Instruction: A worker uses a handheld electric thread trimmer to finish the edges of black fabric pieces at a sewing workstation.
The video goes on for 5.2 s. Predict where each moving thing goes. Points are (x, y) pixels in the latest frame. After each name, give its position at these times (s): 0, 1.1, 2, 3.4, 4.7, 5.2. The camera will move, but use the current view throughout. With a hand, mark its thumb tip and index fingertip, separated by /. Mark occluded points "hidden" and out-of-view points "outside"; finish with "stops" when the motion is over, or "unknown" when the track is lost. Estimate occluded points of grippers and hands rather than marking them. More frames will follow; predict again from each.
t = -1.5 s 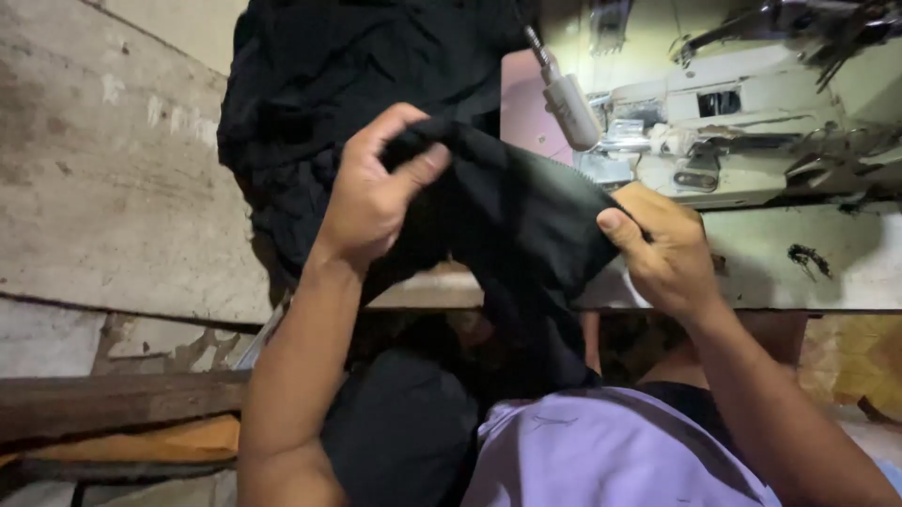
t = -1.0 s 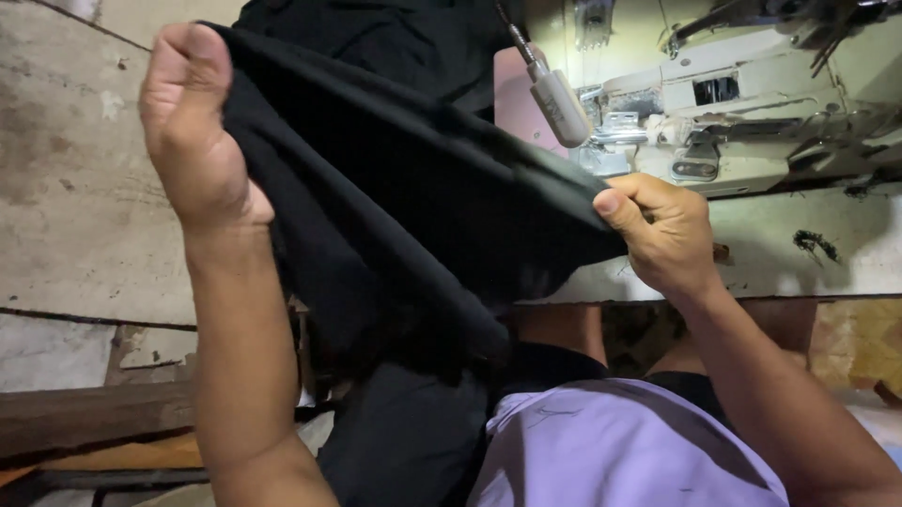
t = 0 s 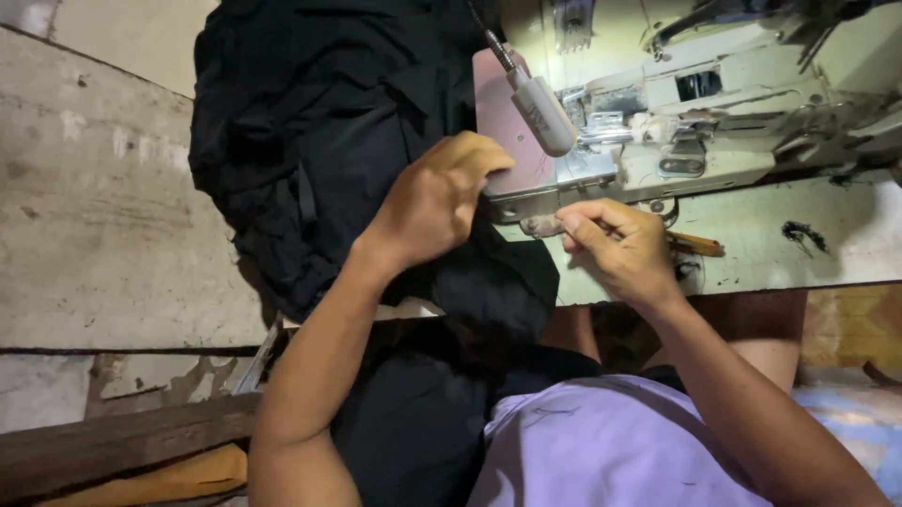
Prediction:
black fabric garment: (458, 253) (470, 259) (507, 249) (491, 264) (506, 243) (512, 238)
left hand: (486, 172)/(506, 163) (487, 199)/(497, 191) (539, 176)/(546, 160) (517, 236)/(517, 235) (535, 189)/(535, 200) (543, 184)/(541, 191)
right hand: (569, 217)/(558, 217) (525, 229)/(517, 213) (576, 219)/(569, 219) (591, 185)/(568, 212) (609, 171)/(590, 190) (612, 175)/(602, 172)

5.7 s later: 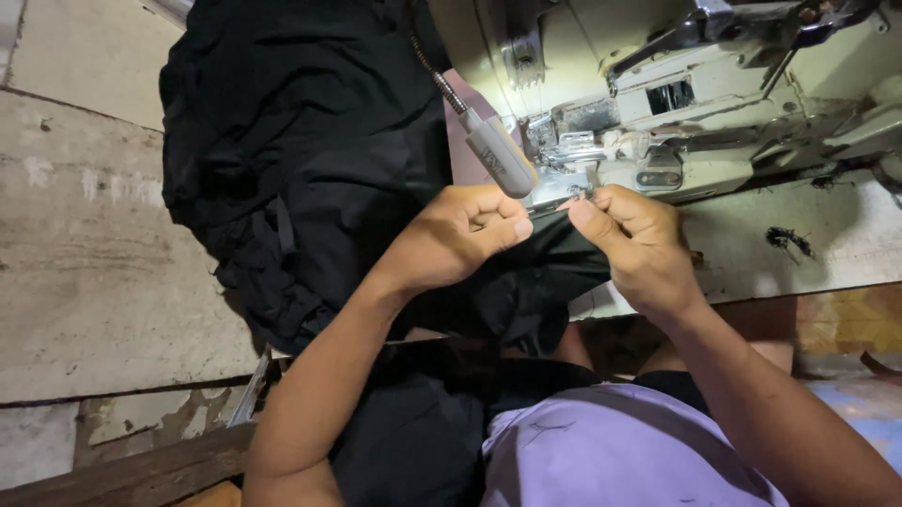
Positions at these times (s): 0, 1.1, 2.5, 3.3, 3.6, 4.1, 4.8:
black fabric garment: (486, 282) (489, 265) (498, 264) (492, 269) stops
orange thread snips: (692, 258) hidden (662, 246) (615, 212) (594, 206) (586, 205) (599, 213)
left hand: (520, 228)/(522, 235) (540, 197)/(536, 184) (537, 185)/(544, 171) (543, 186)/(545, 175) (544, 195)/(548, 173) (542, 200)/(548, 181) (544, 192)/(547, 174)
right hand: (576, 196)/(575, 229) (580, 184)/(567, 197) (655, 262)/(656, 240) (616, 223)/(603, 210) (568, 213)/(561, 212) (557, 203)/(551, 212) (569, 211)/(568, 235)

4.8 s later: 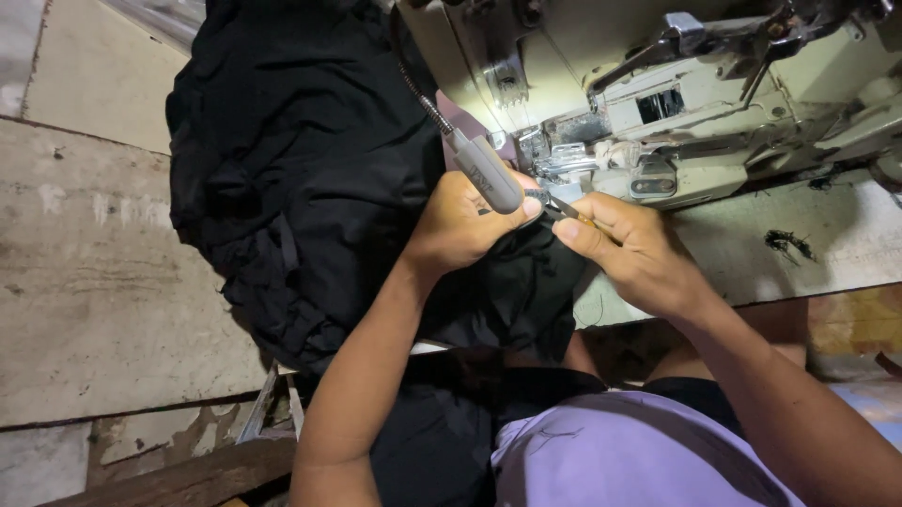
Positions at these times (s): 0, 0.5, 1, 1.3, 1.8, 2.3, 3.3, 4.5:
black fabric garment: (486, 286) (486, 284) (486, 284) (476, 274) (453, 308) (460, 280) (468, 290) (477, 282)
orange thread snips: (589, 223) (579, 220) (591, 216) (691, 263) (704, 260) stops
left hand: (536, 204)/(539, 186) (537, 210)/(540, 189) (539, 210)/(539, 196) (465, 203)/(466, 211) (444, 261)/(468, 251) (456, 206)/(461, 213) (472, 241)/(478, 249) (485, 197)/(487, 208)
right hand: (562, 222)/(562, 244) (554, 213)/(558, 238) (571, 200)/(569, 231) (649, 244)/(651, 255) (494, 262)/(488, 248) (540, 216)/(548, 236) (563, 235)/(549, 242) (545, 237)/(540, 238)

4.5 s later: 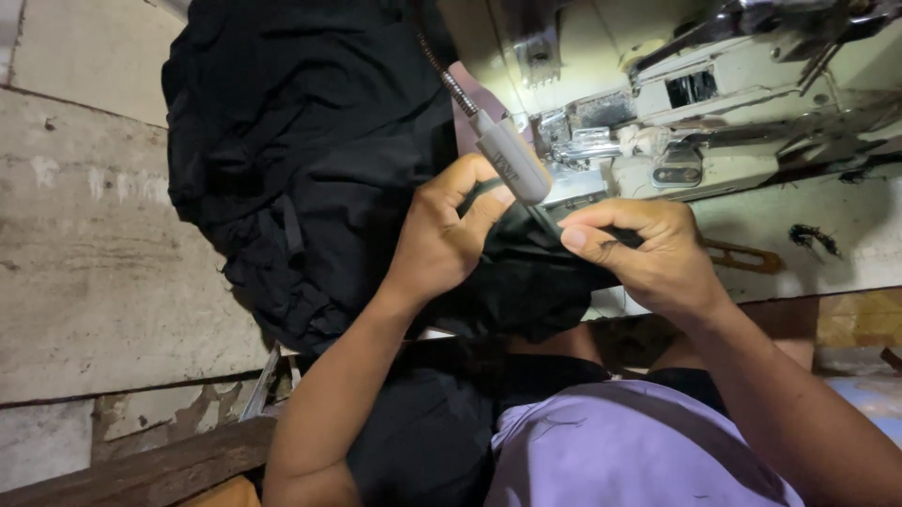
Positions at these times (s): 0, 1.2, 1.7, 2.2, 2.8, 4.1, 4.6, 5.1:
black fabric garment: (493, 275) (513, 255) (499, 256) (491, 256) (484, 235) (448, 271) (435, 255) (454, 260)
left hand: (506, 185)/(507, 197) (563, 151)/(547, 154) (564, 157)/(530, 156) (551, 147)/(526, 148) (500, 113)/(483, 122) (399, 322)/(390, 331) (439, 349)/(445, 349) (504, 362)/(498, 365)
right hand: (567, 229)/(561, 229) (584, 226)/(594, 253) (581, 227)/(591, 253) (589, 232)/(593, 264) (572, 221)/(614, 255) (502, 297)/(500, 281) (488, 303)/(484, 320) (554, 227)/(520, 238)

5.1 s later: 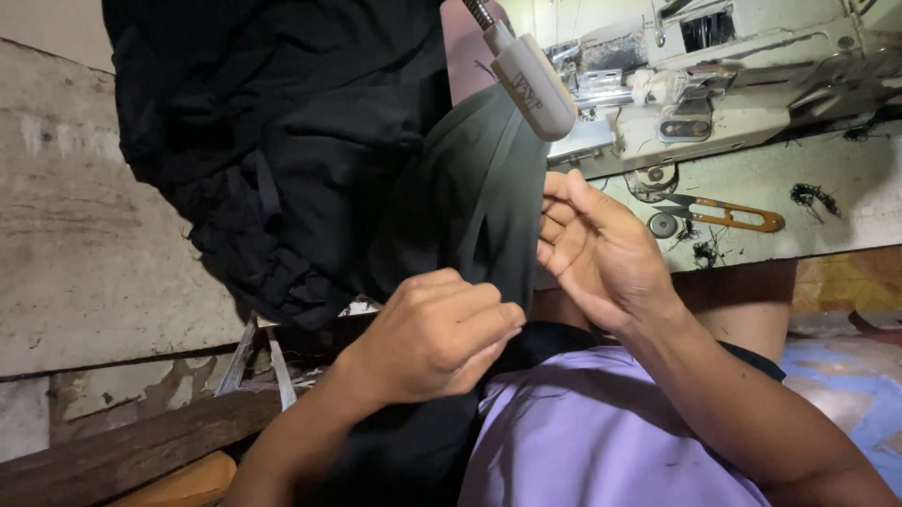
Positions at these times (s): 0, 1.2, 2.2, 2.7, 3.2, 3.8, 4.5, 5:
black fabric garment: (458, 211) (488, 201) (449, 189) (439, 158) (405, 173) (466, 187) (478, 181) (484, 176)
left hand: (515, 321)/(508, 325) (530, 169)/(532, 126) (469, 79)/(489, 62) (436, 191)/(416, 215) (370, 222)/(370, 213) (526, 293)/(519, 285) (531, 269)/(528, 253) (510, 218)/(504, 194)
right hand: (569, 176)/(530, 188) (571, 193)/(547, 176) (557, 168)/(573, 218) (534, 219)/(516, 212) (422, 271)/(414, 254) (578, 208)/(563, 208) (591, 213)/(569, 212) (580, 202)/(555, 198)

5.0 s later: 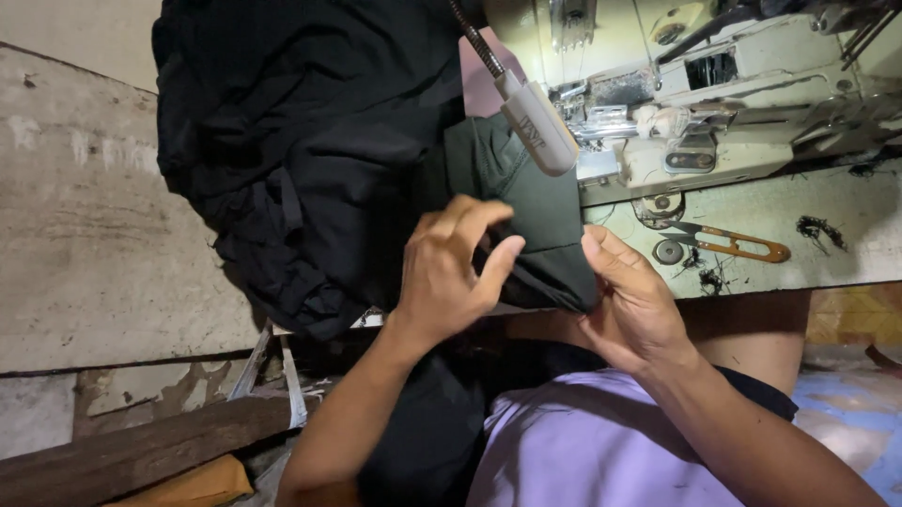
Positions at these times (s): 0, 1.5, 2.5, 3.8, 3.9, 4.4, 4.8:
black fabric garment: (493, 204) (493, 206) (503, 214) stops
left hand: (516, 244)/(511, 222) (508, 212)/(522, 210) (505, 197)/(515, 189) (505, 208)/(519, 188) (520, 216)/(536, 202) (523, 191)/(529, 168) (515, 203)/(526, 193)
right hand: (584, 232)/(560, 227) (581, 258)/(564, 250) (581, 257)/(561, 259) (585, 265)/(562, 267) (595, 266)/(572, 270) (608, 278)/(584, 282) (590, 278)/(569, 289)

